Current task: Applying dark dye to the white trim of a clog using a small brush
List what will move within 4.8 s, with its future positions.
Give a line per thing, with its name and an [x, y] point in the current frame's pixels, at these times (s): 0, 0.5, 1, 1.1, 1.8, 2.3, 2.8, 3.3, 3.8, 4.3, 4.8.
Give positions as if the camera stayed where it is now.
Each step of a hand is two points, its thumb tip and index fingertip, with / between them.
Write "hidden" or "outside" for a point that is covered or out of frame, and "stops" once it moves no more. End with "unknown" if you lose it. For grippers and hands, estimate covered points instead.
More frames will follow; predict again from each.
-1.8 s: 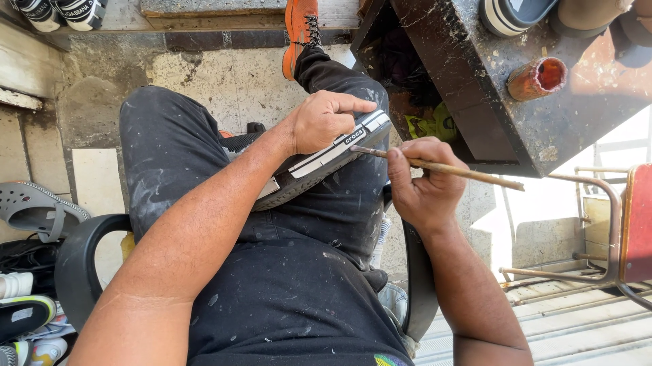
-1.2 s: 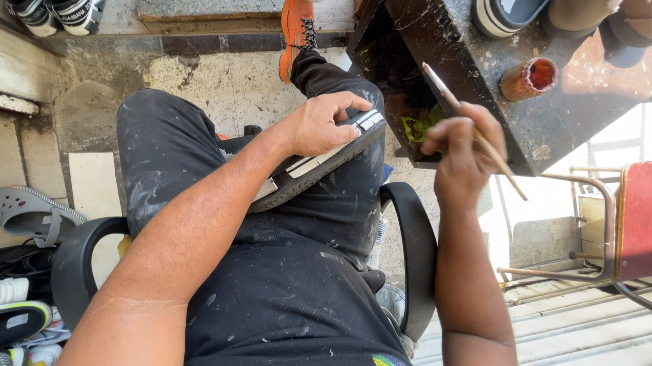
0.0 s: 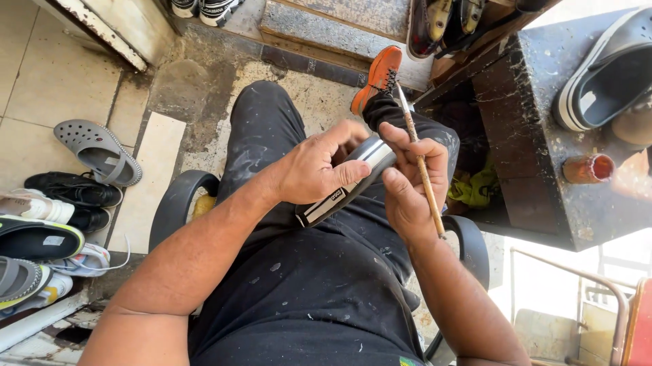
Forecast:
black clog with white trim: [344, 183] [338, 176] [342, 169] [341, 168] [344, 174] [332, 175] [326, 154] [327, 152] [331, 142] [310, 125] [294, 167]
small wooden-handled brush: [420, 158] [411, 163] [413, 147] [413, 146] [413, 155] [412, 177] [385, 153] [378, 149] [392, 149] [388, 185] [379, 199]
left hand: [366, 164]/[367, 140] [363, 145]/[377, 123] [364, 156]/[381, 112] [359, 163]/[379, 109] [366, 157]/[382, 119] [335, 187]/[352, 130] [318, 119]/[328, 86] [313, 110]/[325, 82] [341, 157]/[302, 93] [262, 111]/[276, 88] [259, 141]/[269, 118]
right hand: [386, 168]/[414, 149] [377, 155]/[406, 151] [385, 138]/[407, 136] [384, 138]/[407, 135] [381, 148]/[407, 144] [361, 188]/[403, 169] [353, 161]/[376, 144] [341, 151]/[367, 141] [364, 148]/[382, 136] [338, 206]/[382, 180] [361, 210]/[374, 194]

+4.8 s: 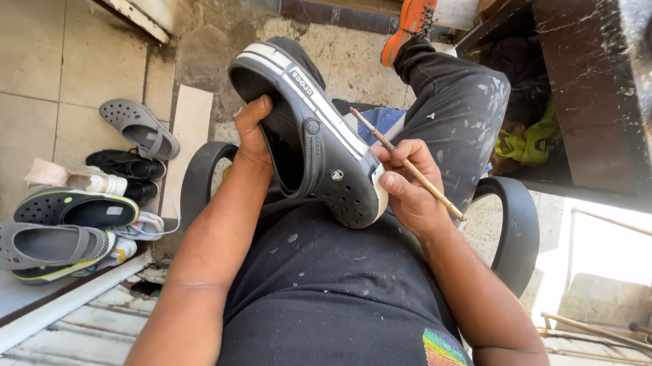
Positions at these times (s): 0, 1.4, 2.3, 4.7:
black clog with white trim: [311, 132] [324, 140] [328, 146] [129, 156]
small wooden-handled brush: [406, 163] [423, 164] [422, 174] hidden
left hand: [273, 107]/[282, 80] [300, 118]/[314, 91] [307, 129]/[321, 98] [156, 151]/[173, 155]
right hand: [385, 175]/[401, 157] [371, 181]/[389, 157] [375, 195]/[402, 166] [409, 100]/[422, 93]

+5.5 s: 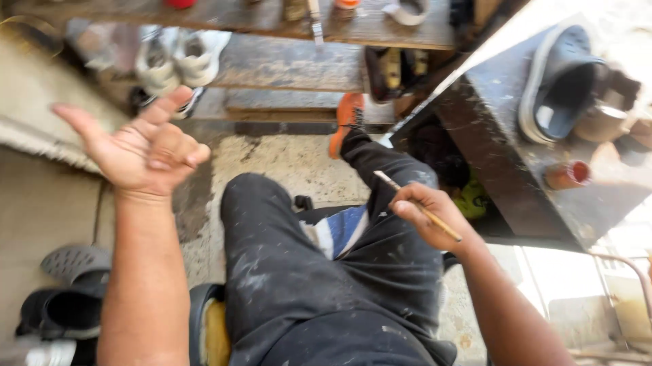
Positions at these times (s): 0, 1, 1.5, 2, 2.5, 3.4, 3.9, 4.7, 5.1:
black clog with white trim: [558, 83] [558, 83] [483, 142] [407, 245] [396, 260] [394, 255] [405, 239] [407, 227] [391, 231]
small wooden-handled brush: [418, 205] [530, 109] outside [475, 183] [468, 186] [466, 189] [480, 191] [487, 284] [446, 299]
left hand: [56, 121]/[184, 93] [353, 213]/[347, 198] [428, 218]/[415, 124] [428, 313]/[382, 251] [448, 233]/[448, 217] [436, 242]/[439, 229] [411, 322]/[382, 246] [416, 224]/[403, 187] [414, 220]/[385, 194]
right hand: [396, 206]/[394, 206] [534, 108]/[531, 108] [602, 181]/[632, 163] [451, 188]/[463, 177] [445, 189]/[455, 183] [444, 185]/[453, 185] [455, 186]/[466, 187] [441, 296]/[480, 279] [412, 315]/[441, 295]

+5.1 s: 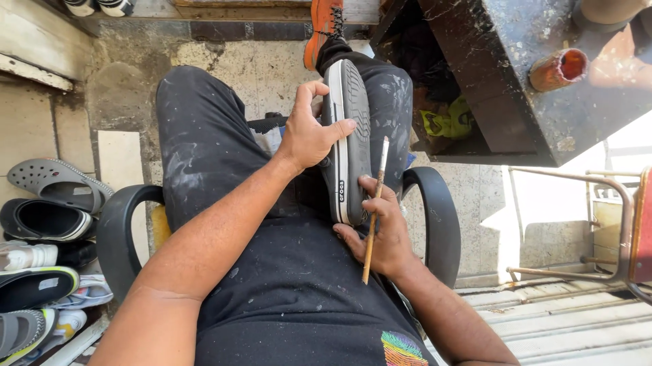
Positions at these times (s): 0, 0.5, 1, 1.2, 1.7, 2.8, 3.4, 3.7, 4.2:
black clog with white trim: [342, 142] [343, 140] [342, 143] [341, 144] [342, 141] [341, 133] [346, 135] [359, 140] [350, 137]
small wooden-handled brush: [375, 210] [366, 214] [363, 216] [367, 216] [406, 159] [386, 148] [402, 141] [428, 133] [417, 129]
left hand: [353, 124]/[325, 94] [343, 109]/[326, 84] [345, 88]/[332, 80] [343, 84]/[335, 79] [337, 78]/[338, 74] [361, 80]/[353, 69] [344, 101]/[364, 80] [372, 126]/[359, 91] [368, 140]/[342, 98]
right hand: [338, 226]/[368, 206] [333, 226]/[356, 210] [332, 226]/[353, 212] [334, 225]/[356, 208] [367, 175]/[390, 145] [354, 166]/[372, 136] [370, 154]/[390, 127] [384, 137]/[421, 114] [382, 150]/[405, 119]

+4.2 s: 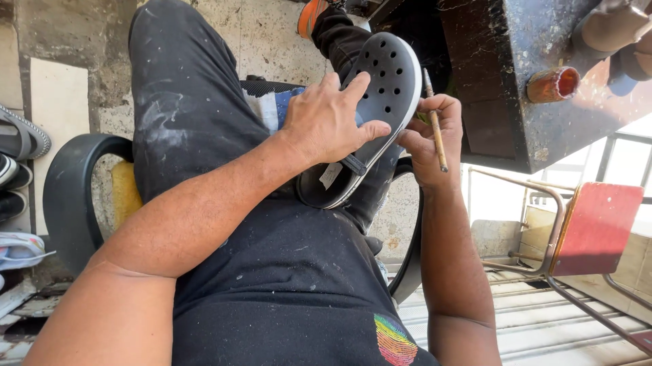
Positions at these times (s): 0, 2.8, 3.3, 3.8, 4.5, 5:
black clog with white trim: [367, 117] hidden hidden hidden outside outside
small wooden-handled brush: [435, 120] [415, 153] outside outside outside outside
tan frayed canvas shoe: [611, 28] [611, 28] [611, 28] outside outside outside
right hand: [396, 136]/[425, 108] [403, 103]/[398, 85] outside outside outside outside

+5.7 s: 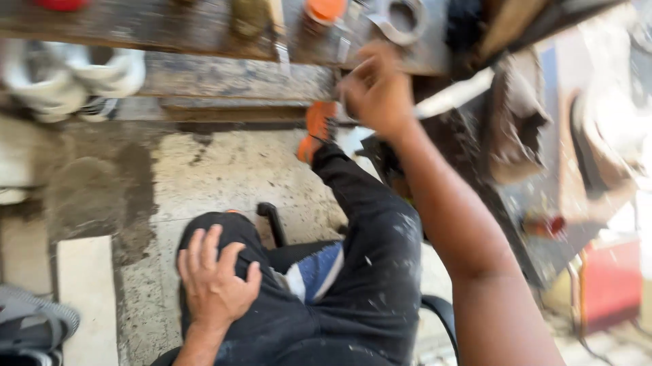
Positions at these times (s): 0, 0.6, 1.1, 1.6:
dark cabinet drawer with tools: [472, 201] [472, 201] [479, 206] [449, 219]
left hand: [253, 266]/[241, 248] [428, 229]/[431, 213] [337, 307]/[337, 291] [312, 331]/[311, 313]
right hand: [350, 86]/[364, 64] [458, 250]/[458, 241] [467, 235]/[466, 224] [424, 263]/[431, 253]

